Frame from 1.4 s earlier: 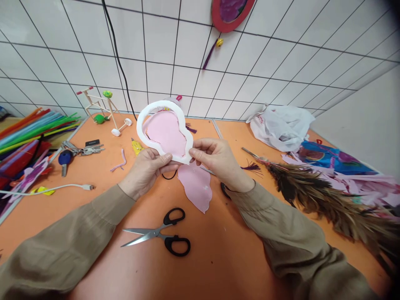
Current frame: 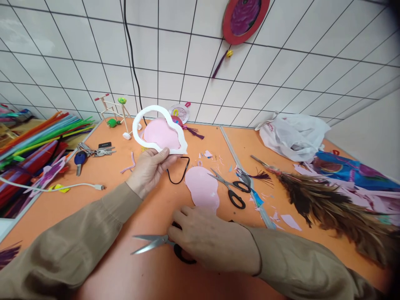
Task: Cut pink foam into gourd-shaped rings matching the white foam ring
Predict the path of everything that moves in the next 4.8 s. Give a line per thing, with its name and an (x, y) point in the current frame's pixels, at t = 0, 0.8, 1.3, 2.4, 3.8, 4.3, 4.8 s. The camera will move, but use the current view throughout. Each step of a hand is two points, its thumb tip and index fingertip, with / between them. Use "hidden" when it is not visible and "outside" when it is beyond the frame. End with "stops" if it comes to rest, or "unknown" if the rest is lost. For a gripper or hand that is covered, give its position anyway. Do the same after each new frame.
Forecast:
white foam gourd-shaped ring: (159, 131) (158, 127) (172, 133) (211, 140) (219, 159) stops
pink foam sheet cut into a ring: (161, 135) (158, 130) (170, 138) (170, 146) (162, 137) (161, 133) (160, 131)
large black-handled scissors: (168, 240) (195, 168) (214, 143) (230, 140) (198, 170) (198, 170) (193, 164)
left hand: (172, 147)/(172, 150) (176, 147)/(174, 151) (184, 155)/(181, 157) (184, 159)/(173, 159) (182, 152)/(173, 147) (181, 152)/(173, 150) (184, 156)/(179, 151)
right hand: (187, 245)/(180, 240) (197, 183)/(189, 169) (202, 157)/(206, 137) (222, 143)/(224, 136) (199, 181)/(195, 178) (199, 184)/(199, 182) (199, 179)/(197, 175)

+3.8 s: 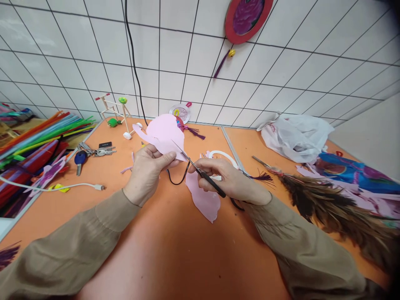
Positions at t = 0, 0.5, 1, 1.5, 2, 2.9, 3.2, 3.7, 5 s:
pink foam sheet cut into a ring: (163, 137) (162, 133) (160, 131) (159, 135) (160, 133) (161, 132) (160, 132) (160, 132) (162, 129)
left hand: (183, 153)/(174, 147) (182, 153)/(173, 150) (185, 157)/(179, 152) (185, 154)/(181, 150) (185, 157)/(181, 151) (183, 157)/(180, 153) stops
right hand: (200, 182)/(196, 179) (200, 185)/(200, 183) (200, 180)/(198, 176) (203, 178)/(191, 172) (205, 177)/(196, 178) (205, 176)/(199, 179) (205, 175)/(200, 180) (204, 176)/(201, 181) (201, 185)/(186, 175)

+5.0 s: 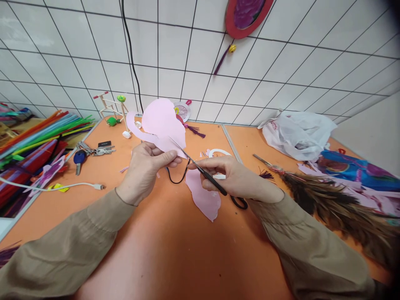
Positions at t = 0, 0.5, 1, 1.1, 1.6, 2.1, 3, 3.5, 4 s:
pink foam sheet cut into a ring: (161, 127) (159, 130) (158, 130) (159, 130) (161, 127) (161, 125) (164, 128) (168, 126) (169, 130)
left hand: (182, 152)/(177, 152) (182, 151)/(179, 153) (183, 152)/(180, 151) (183, 152)/(180, 151) (183, 151)/(178, 151) (176, 145)/(171, 142) (176, 147)/(173, 144) (175, 144)/(173, 139) (178, 148)/(174, 144)
right hand: (201, 184)/(186, 174) (202, 182)/(196, 182) (204, 182)/(196, 180) (204, 182)/(200, 182) (204, 180)/(191, 176) (203, 186)/(194, 179) stops

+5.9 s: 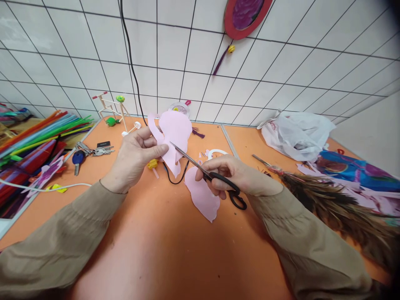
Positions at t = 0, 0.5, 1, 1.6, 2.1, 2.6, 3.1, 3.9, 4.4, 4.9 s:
pink foam sheet cut into a ring: (172, 139) (176, 141) (169, 142) (174, 145) (172, 146) (149, 128) (190, 147) (157, 163) (154, 172) (175, 192)
large black-handled scissors: (204, 172) (205, 172) (206, 170) (204, 173) (202, 172) (188, 203) (171, 259) outside stops
pink foam offcut: hidden hidden hidden hidden hidden hidden (170, 188) (171, 197) (185, 208) (284, 213)
left hand: (170, 147)/(171, 136) (175, 151)/(176, 139) (174, 149)/(174, 137) (177, 152)/(177, 139) (176, 151)/(176, 136) (154, 135)/(152, 115) (181, 175)/(181, 171) (164, 164)/(162, 161) (159, 177)/(155, 175) (178, 201)/(174, 196)
right hand: (207, 189)/(199, 183) (206, 187)/(199, 183) (207, 184)/(199, 180) (206, 189)/(199, 182) (207, 187)/(197, 183) (198, 212)/(186, 202) (181, 250)/(184, 244) (167, 227)/(162, 200) (194, 200)/(188, 200) unknown

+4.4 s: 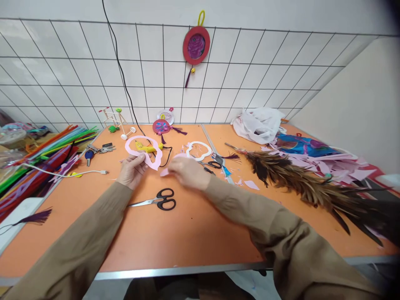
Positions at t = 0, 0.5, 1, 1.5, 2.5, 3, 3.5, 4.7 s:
white foam gourd-shaped ring: (198, 151) (198, 151) (198, 151) (200, 150) (204, 147) (171, 166) (170, 183) (159, 181)
pink foam sheet cut into a ring: (144, 151) (158, 162) (163, 173) (167, 183) (161, 187) (144, 181) (139, 197) (162, 210)
solid pink foam gourd shape: (183, 163) (183, 163) (181, 165) (189, 171) (161, 186) stops
pink foam offcut: (165, 172) (233, 171) stops
left hand: (148, 154)/(145, 153) (160, 167)/(158, 165) (163, 170)/(164, 173) (169, 176)/(172, 178) (164, 172)/(167, 174) (145, 157)/(152, 165) (142, 166)/(155, 176) (163, 196)/(182, 211)

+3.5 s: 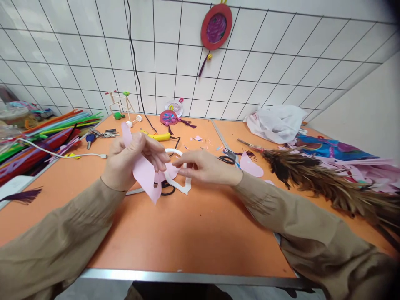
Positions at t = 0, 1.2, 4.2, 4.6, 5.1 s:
white foam gourd-shaped ring: (177, 171) (166, 163) (187, 194) (156, 198) (139, 126)
pink foam sheet cut into a ring: (143, 168) (168, 197) hidden (211, 179) (211, 179)
solid pink foam gourd shape: (169, 171) (169, 171) (177, 166) (175, 153) (162, 176)
left hand: (148, 134)/(163, 152) (174, 174)/(194, 200) (160, 180)/(159, 173) (145, 184)/(152, 176) (131, 147)/(125, 140)
right hand: (179, 172)/(172, 171) (179, 172)/(183, 174) (179, 159)/(173, 152) (188, 148)/(182, 135) (166, 186)/(165, 182)

